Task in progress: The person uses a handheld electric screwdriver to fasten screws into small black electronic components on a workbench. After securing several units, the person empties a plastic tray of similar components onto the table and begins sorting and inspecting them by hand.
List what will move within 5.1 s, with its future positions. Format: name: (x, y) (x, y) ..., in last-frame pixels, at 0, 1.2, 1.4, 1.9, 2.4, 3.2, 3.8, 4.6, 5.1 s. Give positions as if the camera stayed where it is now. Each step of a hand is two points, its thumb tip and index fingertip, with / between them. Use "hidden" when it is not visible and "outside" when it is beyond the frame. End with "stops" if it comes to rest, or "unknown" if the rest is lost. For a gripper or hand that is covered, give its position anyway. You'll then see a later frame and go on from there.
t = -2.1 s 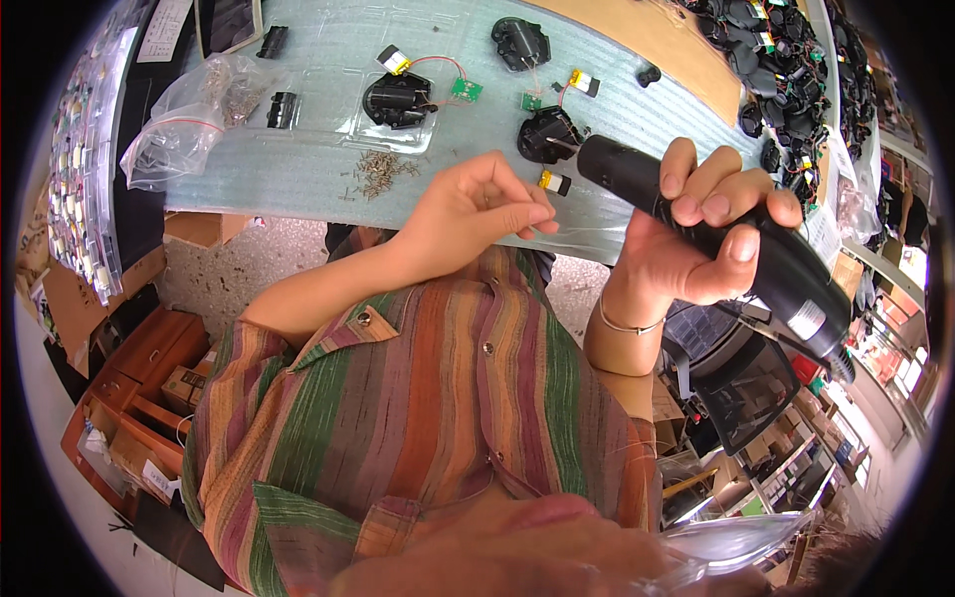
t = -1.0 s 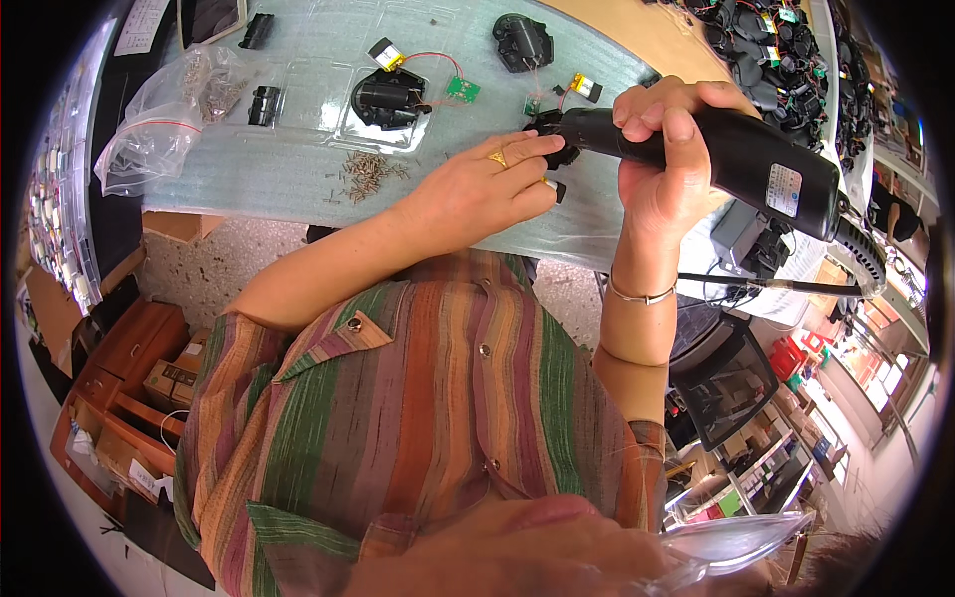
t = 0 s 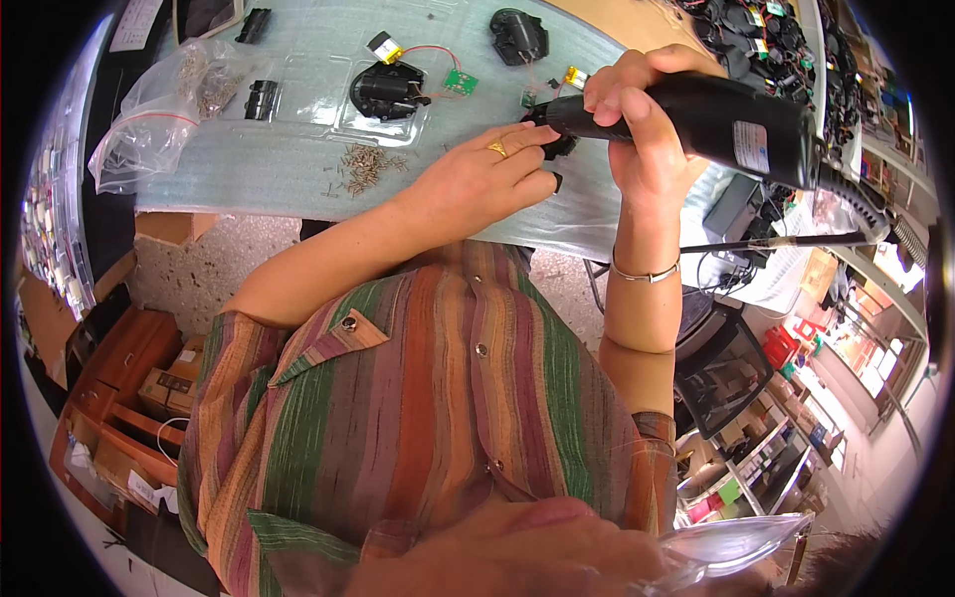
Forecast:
black electric screwdriver: (689, 119) (726, 264) (720, 261) (715, 267) (730, 257) (692, 238) (649, 209) (619, 219) (722, 241)
black plastic electronic component: (549, 133) (554, 132) (554, 132) (554, 132) (557, 134) (505, 143) (506, 142) (510, 139) (529, 148)
left hand: (527, 189)/(530, 180) (535, 149)/(526, 142) (535, 162)/(530, 155) (530, 172)/(526, 169) (537, 160)/(530, 157) (481, 172)/(471, 169) (477, 175)/(465, 173) (473, 179)/(483, 166) (501, 178)/(497, 173)
right hand: (618, 96)/(653, 55) (754, 293)/(811, 253) (745, 286)/(800, 243) (716, 282)/(774, 236) (743, 256)/(788, 229) (696, 230)/(743, 188) (632, 198)/(685, 147) (567, 188)/(627, 155) (753, 251)/(787, 228)

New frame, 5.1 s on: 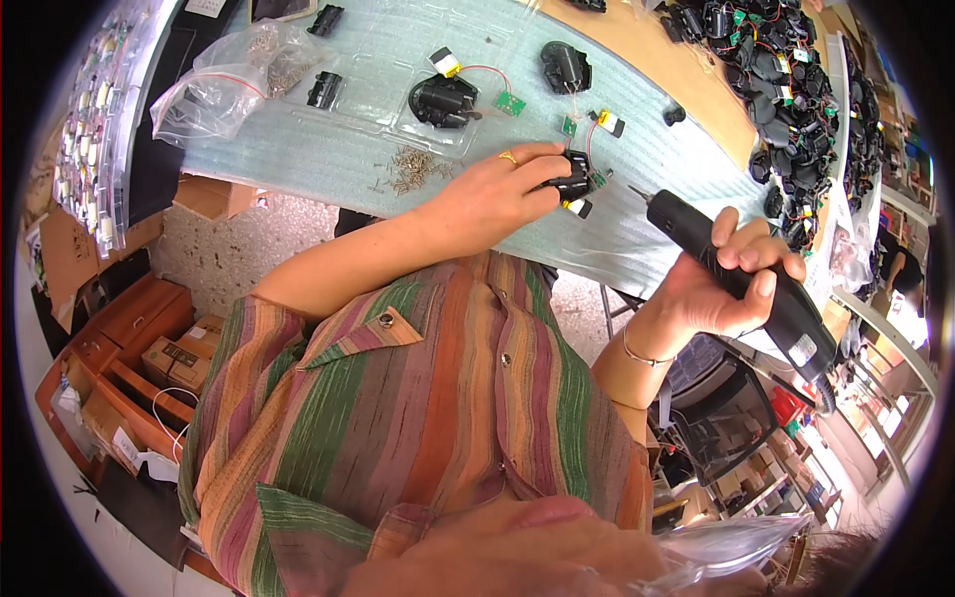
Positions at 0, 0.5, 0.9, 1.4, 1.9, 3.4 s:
black electric screwdriver: (739, 272) (763, 295) (763, 278) (760, 236) (760, 241) (765, 222)
black plastic electronic component: (569, 175) (610, 178) (630, 190) stops
black plastic electronic component: (566, 67) (566, 67) (569, 72) (585, 119) stops
left hand: (540, 199)/(537, 194) (601, 196)/(597, 189) (578, 83)/(572, 70) (581, 135)/(582, 126) (592, 124)/(601, 123) (582, 133)/(599, 130)
right hand: (767, 282)/(799, 261) (784, 307)/(807, 295) (778, 282)/(802, 268) (775, 244)/(811, 218) (789, 273)/(831, 237) (791, 231)/(833, 195)

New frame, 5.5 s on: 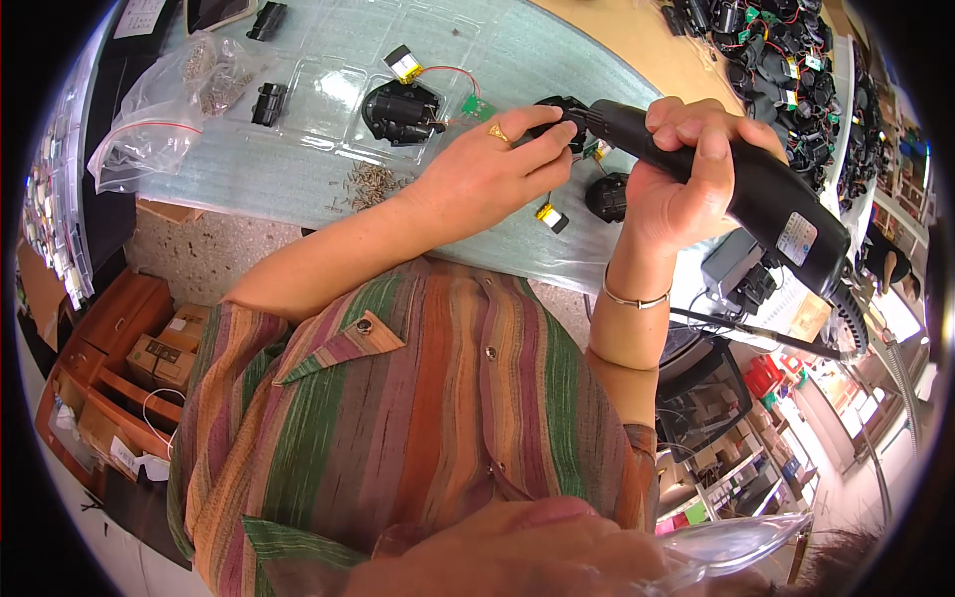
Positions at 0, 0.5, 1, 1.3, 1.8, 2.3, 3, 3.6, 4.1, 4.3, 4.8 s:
black electric screwdriver: (724, 176) (730, 155) (715, 134) (739, 246) (602, 259) (641, 239) (687, 271) (709, 270) (725, 235) (719, 229) (708, 226)
left hand: (535, 172)/(562, 157) (534, 171)/(565, 156) (538, 166)/(568, 156) (553, 155)/(581, 145) (365, 16)/(384, 0) (452, 188)/(469, 141) (504, 179)/(502, 154) (522, 167)/(525, 155) (537, 150)/(559, 124) stops
right hand: (708, 132)/(750, 119) (703, 98)/(737, 96) (670, 76)/(705, 70) (777, 241)/(806, 231) (580, 236)/(640, 196) (645, 224)/(696, 186) (727, 291)/(777, 257) (728, 277)/(782, 232) (728, 215)/(774, 187) (724, 207)/(768, 180) (709, 208)/(756, 180)

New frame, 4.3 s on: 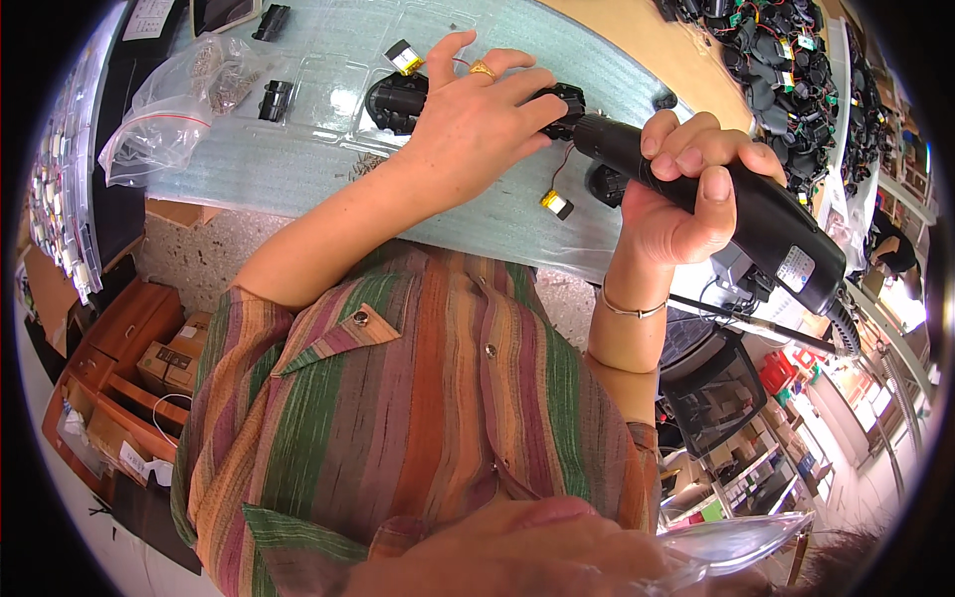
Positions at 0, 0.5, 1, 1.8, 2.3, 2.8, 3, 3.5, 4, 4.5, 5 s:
black electric screwdriver: (716, 199) (705, 195) (701, 189) (692, 170) (765, 272) (759, 320) (767, 322) (764, 318) (749, 307) (715, 307) (634, 257)
black plastic electronic component: (610, 182) (610, 182) (610, 182) (610, 182) (610, 182) (640, 181) (648, 174) hidden hidden hidden hidden
black plastic electronic component: (558, 110) (558, 110) (557, 110) (562, 112) (581, 115) (623, 163) (633, 170) hidden hidden hidden hidden
black plastic electronic component: (398, 103) (398, 103) (398, 103) (398, 103) (398, 103) (398, 103) (398, 103) (398, 103) (398, 103) (411, 102) (582, 119)
left hand: (537, 141)/(554, 113) (536, 138)/(553, 110) (532, 139)/(553, 112) (543, 138)/(558, 114) (561, 126)/(580, 90) (603, 201)/(647, 187) (626, 203)/(657, 177) unknown
right hand: (720, 176)/(762, 147) (704, 177)/(749, 147) (698, 170)/(741, 138) (660, 124)/(704, 118) (788, 274)/(817, 267) (772, 319)/(797, 309) (777, 321)/(797, 313) (770, 312)/(778, 306) (762, 309)/(783, 296) (732, 321)/(772, 287) (623, 244)/(667, 212)

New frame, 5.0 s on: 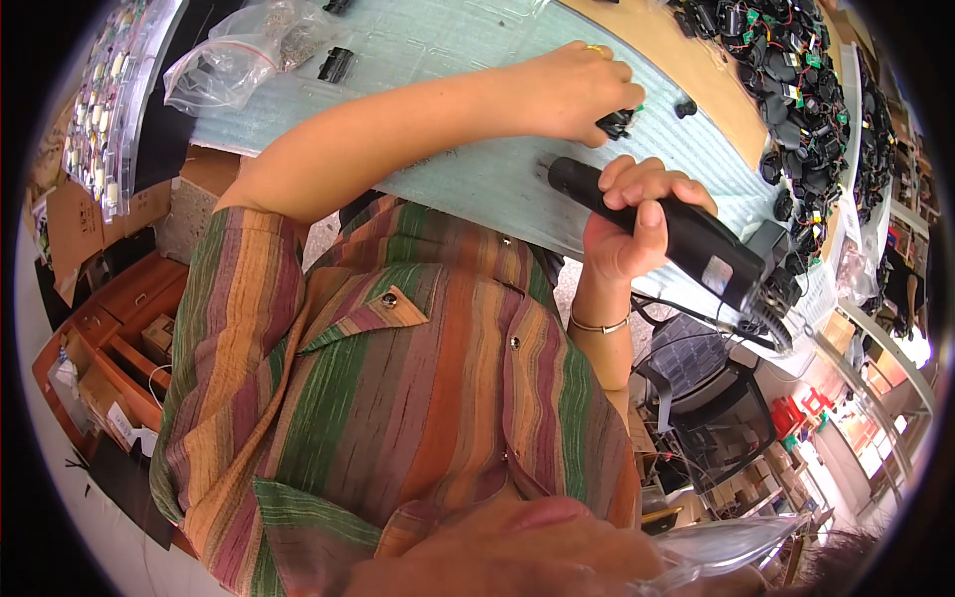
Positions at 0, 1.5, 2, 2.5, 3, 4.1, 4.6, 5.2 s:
black electric screwdriver: (661, 224) (763, 181) (758, 158) (758, 160) (758, 143) (587, 199) (692, 207) (701, 200)
left hand: (598, 132)/(625, 101) (578, 142)/(603, 115) (584, 141)/(611, 121) (585, 141)/(613, 123) (583, 141)/(613, 124) (595, 115)/(620, 119) (560, 126)/(585, 106) (543, 142)/(552, 132)
right hand: (651, 209)/(690, 184) (765, 160)/(798, 144) (746, 129)/(779, 119) (744, 128)/(777, 116) (733, 101)/(759, 101) (571, 197)/(622, 156) (725, 220)/(763, 187) (717, 199)/(762, 175)

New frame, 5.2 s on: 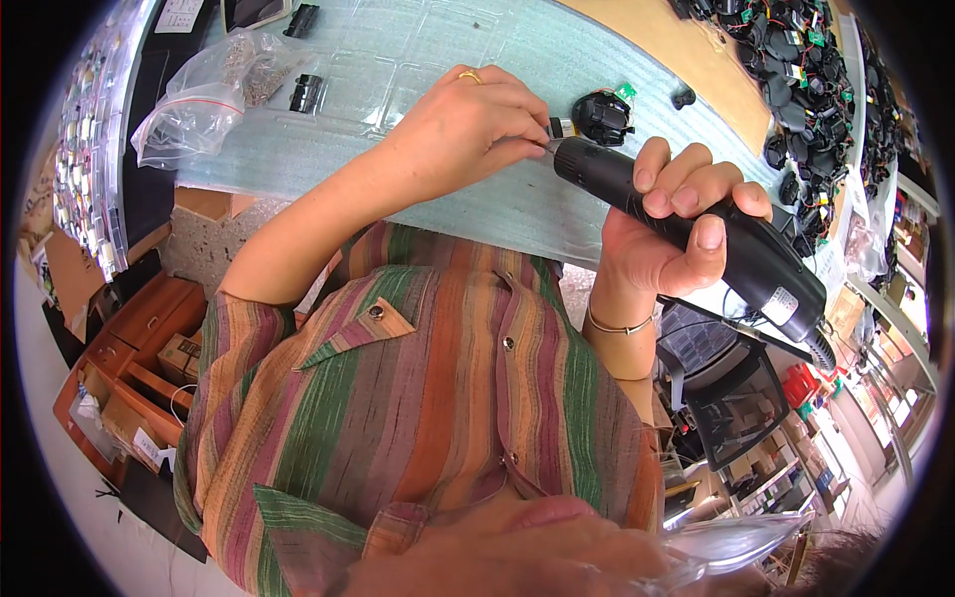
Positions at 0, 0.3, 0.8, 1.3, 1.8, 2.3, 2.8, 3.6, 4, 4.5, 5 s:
black electric screwdriver: (694, 224) (699, 228) (704, 235) (747, 221) (741, 194) (738, 183) (735, 174) (745, 214) (730, 192) (732, 191) (731, 183)
left hand: (528, 150)/(535, 139) (530, 152)/(540, 138) (535, 154)/(548, 142) (568, 146)/(599, 114) (574, 138)/(601, 113) stops
right hand: (712, 225)/(763, 195) (717, 236)/(770, 203) (724, 241)/(777, 209) (759, 215)/(804, 188) (735, 167)/(780, 147) (725, 151)/(774, 131) (712, 133)/(749, 122) (733, 180)/(775, 162) (715, 156)/(757, 141) (713, 154)/(755, 139) (707, 143)/(752, 129)

